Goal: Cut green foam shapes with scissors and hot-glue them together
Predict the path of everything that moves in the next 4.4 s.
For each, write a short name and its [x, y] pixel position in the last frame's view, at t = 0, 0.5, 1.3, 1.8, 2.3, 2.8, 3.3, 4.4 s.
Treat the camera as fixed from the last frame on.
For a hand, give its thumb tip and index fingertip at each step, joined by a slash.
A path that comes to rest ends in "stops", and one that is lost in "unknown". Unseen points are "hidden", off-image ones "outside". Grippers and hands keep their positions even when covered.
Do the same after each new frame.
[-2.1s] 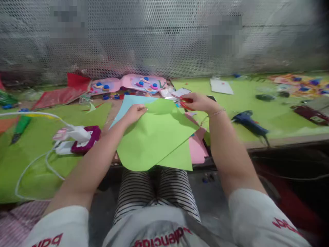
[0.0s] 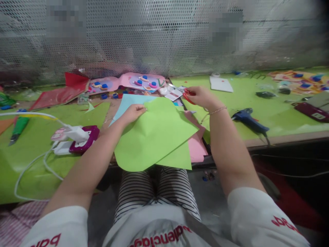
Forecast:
red-handled scissors: [185, 95] [179, 98] [165, 104] [175, 101] [176, 105] [175, 106] [175, 106] [179, 105]
green sheet with rounded corners: [154, 134] [152, 136] [148, 136] [152, 136] [153, 138] stops
left hand: [148, 110]/[144, 114] [148, 112]/[145, 115] [147, 113]/[150, 112] [155, 111]/[156, 112] [155, 111]/[156, 112] [155, 111]/[157, 111] [155, 111]/[157, 112] [154, 109]/[154, 110]
right hand: [183, 97]/[186, 99] [177, 101]/[179, 100] [165, 111]/[165, 108] [176, 106]/[175, 103] [180, 109]/[178, 108] [180, 110]/[176, 108] [180, 111]/[175, 108] [180, 110]/[180, 109]

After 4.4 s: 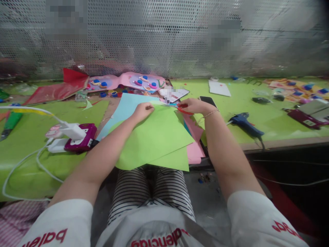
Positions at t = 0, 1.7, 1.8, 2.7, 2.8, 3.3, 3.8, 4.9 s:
red-handled scissors: [178, 106] [180, 107] [180, 107] [194, 89] [187, 94] [174, 100] [168, 106] [168, 109]
green sheet with rounded corners: [153, 137] [153, 137] [153, 137] [156, 120] [154, 121] [156, 134] [152, 143] [150, 140]
left hand: [154, 109]/[154, 110] [154, 110]/[154, 110] [154, 109]/[154, 110] [137, 98]/[136, 96] [136, 102]/[135, 98] [135, 103]/[135, 92] [137, 107]/[141, 106] [138, 102]/[139, 101]
right hand: [180, 111]/[179, 110] [180, 111]/[180, 111] [180, 111]/[182, 112] [188, 87]/[188, 91] [179, 97]/[182, 96] [169, 108]/[172, 104] [165, 111]/[170, 109] [163, 112]/[170, 113]

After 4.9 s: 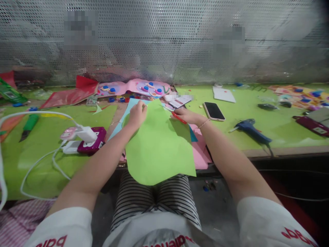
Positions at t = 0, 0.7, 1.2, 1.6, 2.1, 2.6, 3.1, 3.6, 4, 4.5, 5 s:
green sheet with rounded corners: [156, 144] [158, 145] [158, 145] [156, 147] [154, 149] [153, 152] [152, 152] [151, 153] [151, 155] stops
left hand: [145, 107]/[146, 106] [145, 107]/[146, 107] [146, 107]/[146, 108] [147, 108]/[147, 108] [149, 109]/[149, 110] [151, 111]/[150, 111] [151, 112]/[151, 113] [152, 113]/[153, 114] [154, 114]/[154, 115] stops

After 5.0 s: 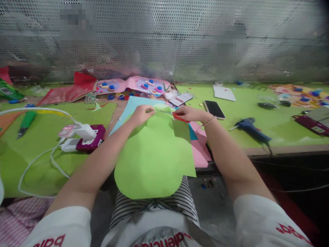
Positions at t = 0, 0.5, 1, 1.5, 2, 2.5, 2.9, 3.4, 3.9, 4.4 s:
red-handled scissors: [174, 115] [174, 115] [175, 115] [181, 102] [176, 109] [176, 108] [176, 108] [190, 99] [197, 94] [196, 95]
green sheet with rounded corners: [151, 154] [151, 155] [150, 156] [164, 141] [165, 135] [166, 134] [165, 134] [165, 124] [162, 107] [162, 105]
left hand: [155, 113]/[155, 114] [156, 114]/[156, 114] [157, 114]/[156, 115] [147, 106]/[146, 106] [144, 104]/[143, 105] [144, 104]/[143, 104] [144, 104]/[143, 104] [140, 103]/[139, 102] [132, 102]/[131, 99] [132, 100]/[133, 97]
right hand: [174, 118]/[180, 120] [174, 118]/[180, 120] [173, 118]/[179, 120] [178, 104]/[183, 108] [172, 110]/[177, 113] [172, 110]/[176, 113] [173, 109]/[177, 113] [184, 95]/[186, 101] [189, 97]/[193, 96] [189, 100]/[192, 97]

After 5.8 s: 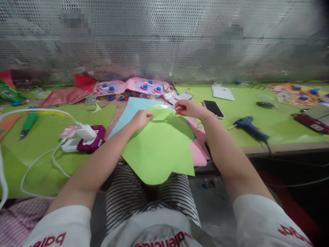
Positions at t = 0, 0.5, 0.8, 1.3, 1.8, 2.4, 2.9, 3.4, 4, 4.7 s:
red-handled scissors: [176, 108] [174, 109] [174, 107] [175, 108] [175, 109] [181, 103] [185, 98] [202, 93] [200, 94] [208, 93]
green sheet with rounded corners: [157, 145] [158, 146] [158, 147] [158, 147] [158, 147] [158, 146] [163, 128] [165, 98] [165, 96] [175, 82]
left hand: [152, 118]/[153, 119] [153, 118]/[157, 114] [154, 119]/[160, 115] [154, 119]/[161, 116] [154, 120]/[160, 116] [155, 118]/[156, 113] [148, 108]/[147, 109] [138, 108]/[137, 105] [139, 108]/[137, 104] [153, 127]/[146, 113]
right hand: [177, 113]/[176, 110] [176, 112]/[174, 107] [178, 111]/[175, 106] [179, 112]/[175, 108] [179, 113]/[176, 110] [180, 106]/[183, 106] [177, 107]/[183, 101] [191, 91]/[199, 93] [189, 94]/[196, 94] [196, 88]/[201, 94]

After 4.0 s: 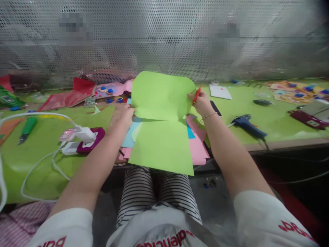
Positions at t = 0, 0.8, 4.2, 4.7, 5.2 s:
red-handled scissors: [197, 94] [206, 93] [186, 102] [181, 107] [201, 87]
green sheet with rounded corners: [163, 97] [173, 83] [153, 103] [149, 105] [158, 118]
rectangular green sheet: [162, 144] [162, 144] [142, 113] [146, 120] [147, 130]
small pale green cutout: hidden hidden [178, 125] [177, 123] [174, 89]
left hand: [138, 109]/[136, 105] [152, 127]/[145, 114] [130, 105]/[126, 100] [129, 107]/[127, 102] unknown
right hand: [187, 94]/[194, 94] [194, 88]/[199, 94] [181, 110]/[185, 106] [185, 117]/[184, 112] [194, 94]/[198, 90]

